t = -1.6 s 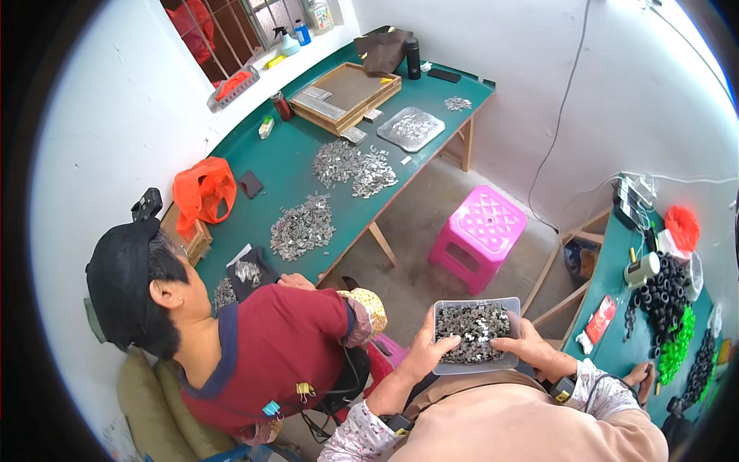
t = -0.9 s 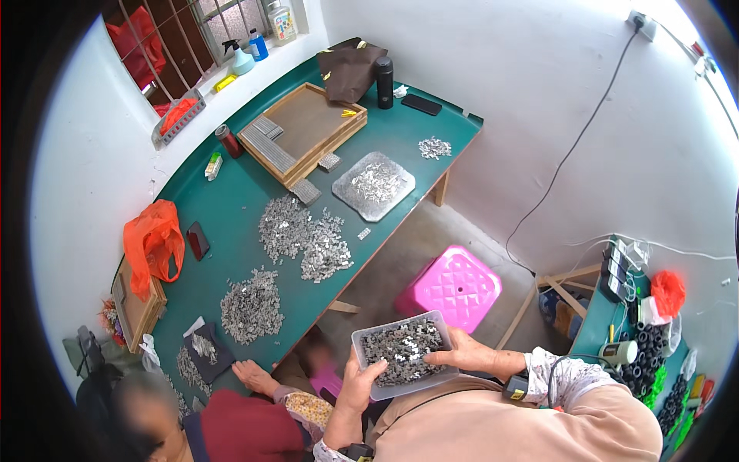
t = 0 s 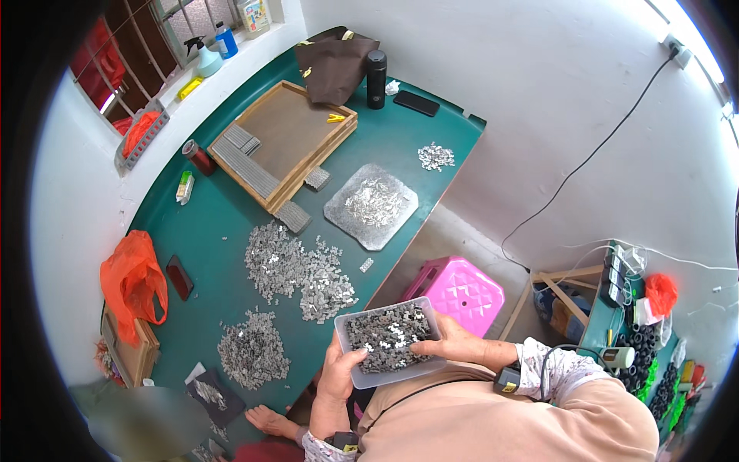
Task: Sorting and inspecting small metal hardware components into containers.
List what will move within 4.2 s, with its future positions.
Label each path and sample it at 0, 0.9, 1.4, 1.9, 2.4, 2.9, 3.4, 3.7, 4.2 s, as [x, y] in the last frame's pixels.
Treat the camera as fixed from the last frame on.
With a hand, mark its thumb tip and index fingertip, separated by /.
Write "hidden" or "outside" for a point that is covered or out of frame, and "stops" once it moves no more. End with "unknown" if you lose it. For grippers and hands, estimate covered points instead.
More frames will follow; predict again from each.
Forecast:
clear plastic container: [390, 343] [397, 280] [408, 205] [407, 202] [395, 207] [386, 224] [355, 251] [354, 260] [338, 281]
batch of small metal pieces: [389, 340] [396, 278] [408, 202] [405, 201] [385, 209] [378, 224] [349, 253] [347, 262] [334, 281]
left hand: [365, 353]/[359, 318] [376, 295]/[365, 267] [393, 216]/[375, 201] [395, 214]/[372, 200] [388, 221]/[361, 206] [379, 240]/[349, 226] [353, 272]/[321, 257] [352, 283]/[320, 264] [339, 306]/[310, 283]
right hand: [413, 348]/[408, 317] [418, 280]/[413, 258] [436, 177]/[419, 191] [433, 176]/[423, 182] [400, 201]/[394, 190] [389, 211]/[384, 202] [367, 238]/[354, 222] [364, 247]/[354, 237] [357, 262]/[341, 259]

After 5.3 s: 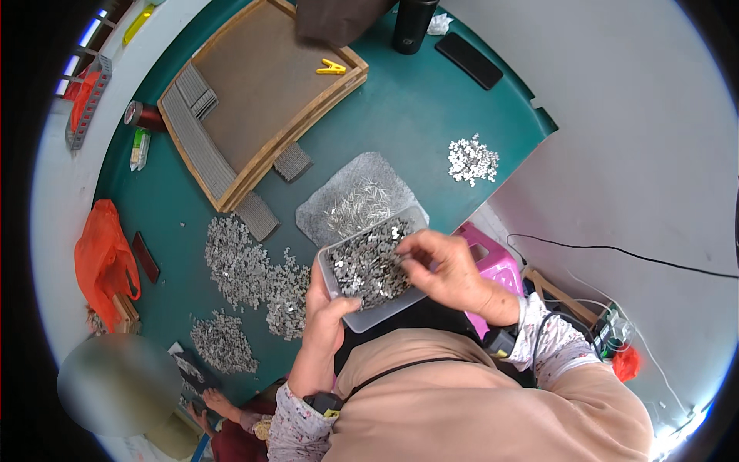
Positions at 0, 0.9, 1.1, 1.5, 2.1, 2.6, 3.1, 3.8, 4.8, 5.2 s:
clear plastic container: [374, 268] [295, 323] [268, 355] [254, 376] [247, 376] [234, 368] [243, 362] [260, 366] [295, 343] [412, 289]
batch of small metal pieces: [371, 264] [292, 321] [266, 354] [253, 375] [245, 375] [232, 367] [240, 362] [257, 366] [291, 341] [409, 285]
left hand: [357, 305]/[338, 248] [298, 357]/[271, 321] [278, 383]/[252, 354] [267, 401]/[244, 377] [260, 402]/[238, 377] [247, 396]/[222, 368] [253, 391]/[226, 359] [268, 394]/[242, 361] [291, 377]/[265, 333] [382, 319]/[360, 261]
right hand: [409, 262]/[404, 251] [317, 310]/[311, 302] [275, 345]/[271, 337] [256, 370]/[251, 363] [252, 369]/[249, 362] [246, 359]/[243, 353] [260, 356]/[249, 353] [259, 360]/[257, 354] [334, 313]/[319, 276] [443, 300]/[432, 271]

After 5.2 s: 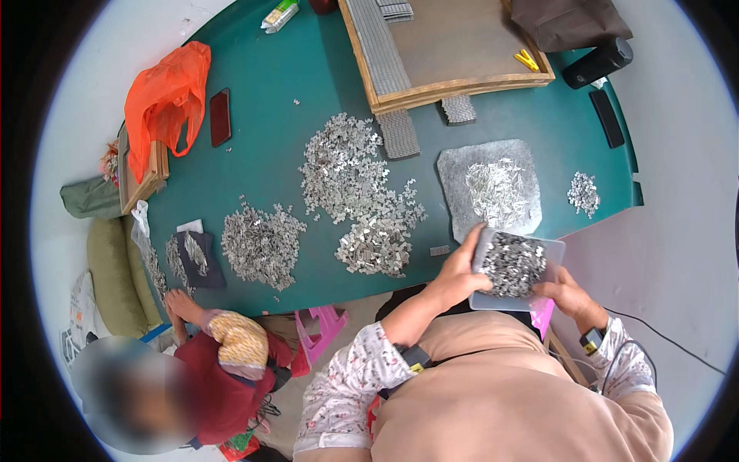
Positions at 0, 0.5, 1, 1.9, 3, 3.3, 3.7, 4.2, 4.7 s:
clear plastic container: [515, 269] [555, 217] [570, 191] [572, 189] [573, 155] [576, 136] [576, 131] [577, 128] [573, 118]
batch of small metal pieces: [514, 264] [551, 216] [568, 188] [568, 187] [573, 155] [574, 136] [575, 130] [558, 131] [548, 130]
left hand: [487, 283]/[484, 223] [472, 246]/[462, 225] [355, 204]/[333, 190] [367, 182]/[361, 170] [338, 199]/[334, 192] [332, 221]/[330, 215] [341, 224]/[340, 220] [350, 225]/[349, 219] [358, 224]/[357, 219]
right hand: [533, 289]/[525, 264] [574, 252]/[562, 233] [589, 229]/[573, 213] [590, 225]/[580, 212] [591, 186]/[583, 170] [593, 162]/[589, 153] [595, 151]/[598, 140] [596, 149]/[604, 137] [591, 145]/[605, 125]

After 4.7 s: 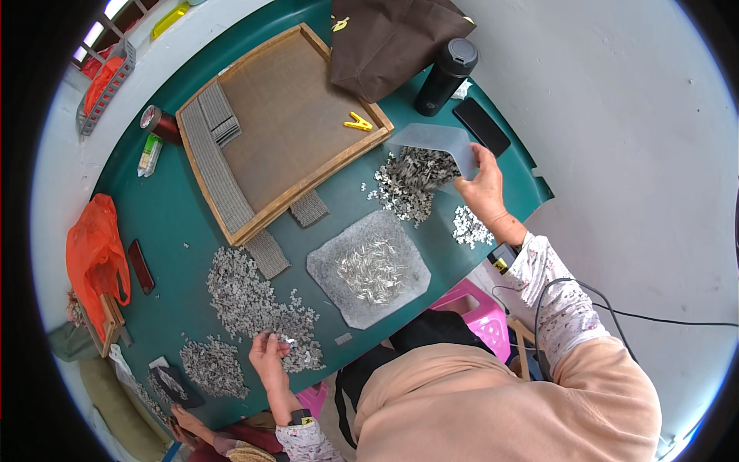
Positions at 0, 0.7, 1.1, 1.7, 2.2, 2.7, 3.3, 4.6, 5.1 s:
clear plastic container: [433, 156] [418, 163] [417, 166] [506, 186] [386, 376] [336, 392] outside outside outside
batch of small metal pieces: [410, 181] [401, 199] [401, 199] [401, 199] [401, 199] [401, 199] hidden hidden hidden
left hand: [272, 335]/[271, 329] [280, 337]/[280, 331] [283, 349]/[282, 344] [287, 380]/[285, 373] [284, 418]/[282, 411] [301, 447]/[298, 439] outside outside outside
right hand: [462, 176]/[473, 145] [455, 181]/[457, 146] [457, 179]/[455, 147] [526, 213]/[529, 192] [410, 375]/[403, 351] [342, 390]/[331, 370] outside outside outside

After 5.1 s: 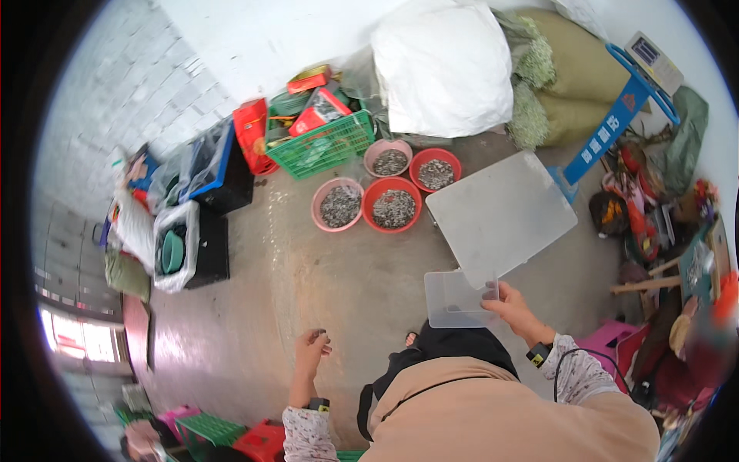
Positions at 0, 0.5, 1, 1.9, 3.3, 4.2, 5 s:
clear plastic container: [461, 299] [410, 240] [398, 224] [393, 198] [404, 206] stops
left hand: [324, 335]/[325, 331] [316, 248]/[319, 249] [330, 218]/[332, 222] [349, 219]/[341, 218] [335, 210]/[336, 212] [310, 247]/[312, 253] [270, 281]/[270, 283]
right hand: [486, 303]/[486, 287] [428, 248]/[437, 244] [406, 236]/[423, 239] [402, 207]/[411, 202] [414, 211]/[421, 211] [424, 336]/[423, 340] [350, 402]/[355, 402]

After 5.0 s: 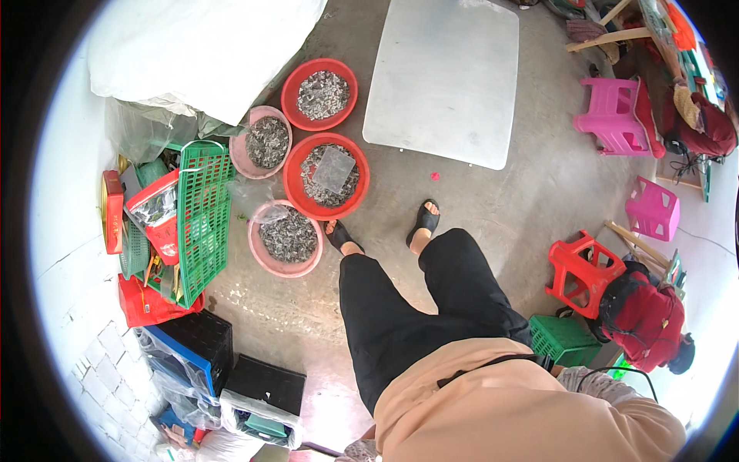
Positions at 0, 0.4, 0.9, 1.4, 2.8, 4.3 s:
left hand: [377, 382]/[379, 382] [359, 400]/[361, 400] [314, 382]/[316, 383] [318, 398]/[318, 399] outside [395, 448]/[405, 438]
right hand: [522, 348]/[523, 343] [537, 380]/[537, 375] [475, 408]/[477, 402] [470, 426]/[473, 420] [549, 418]/[550, 409] [488, 409]/[482, 392]

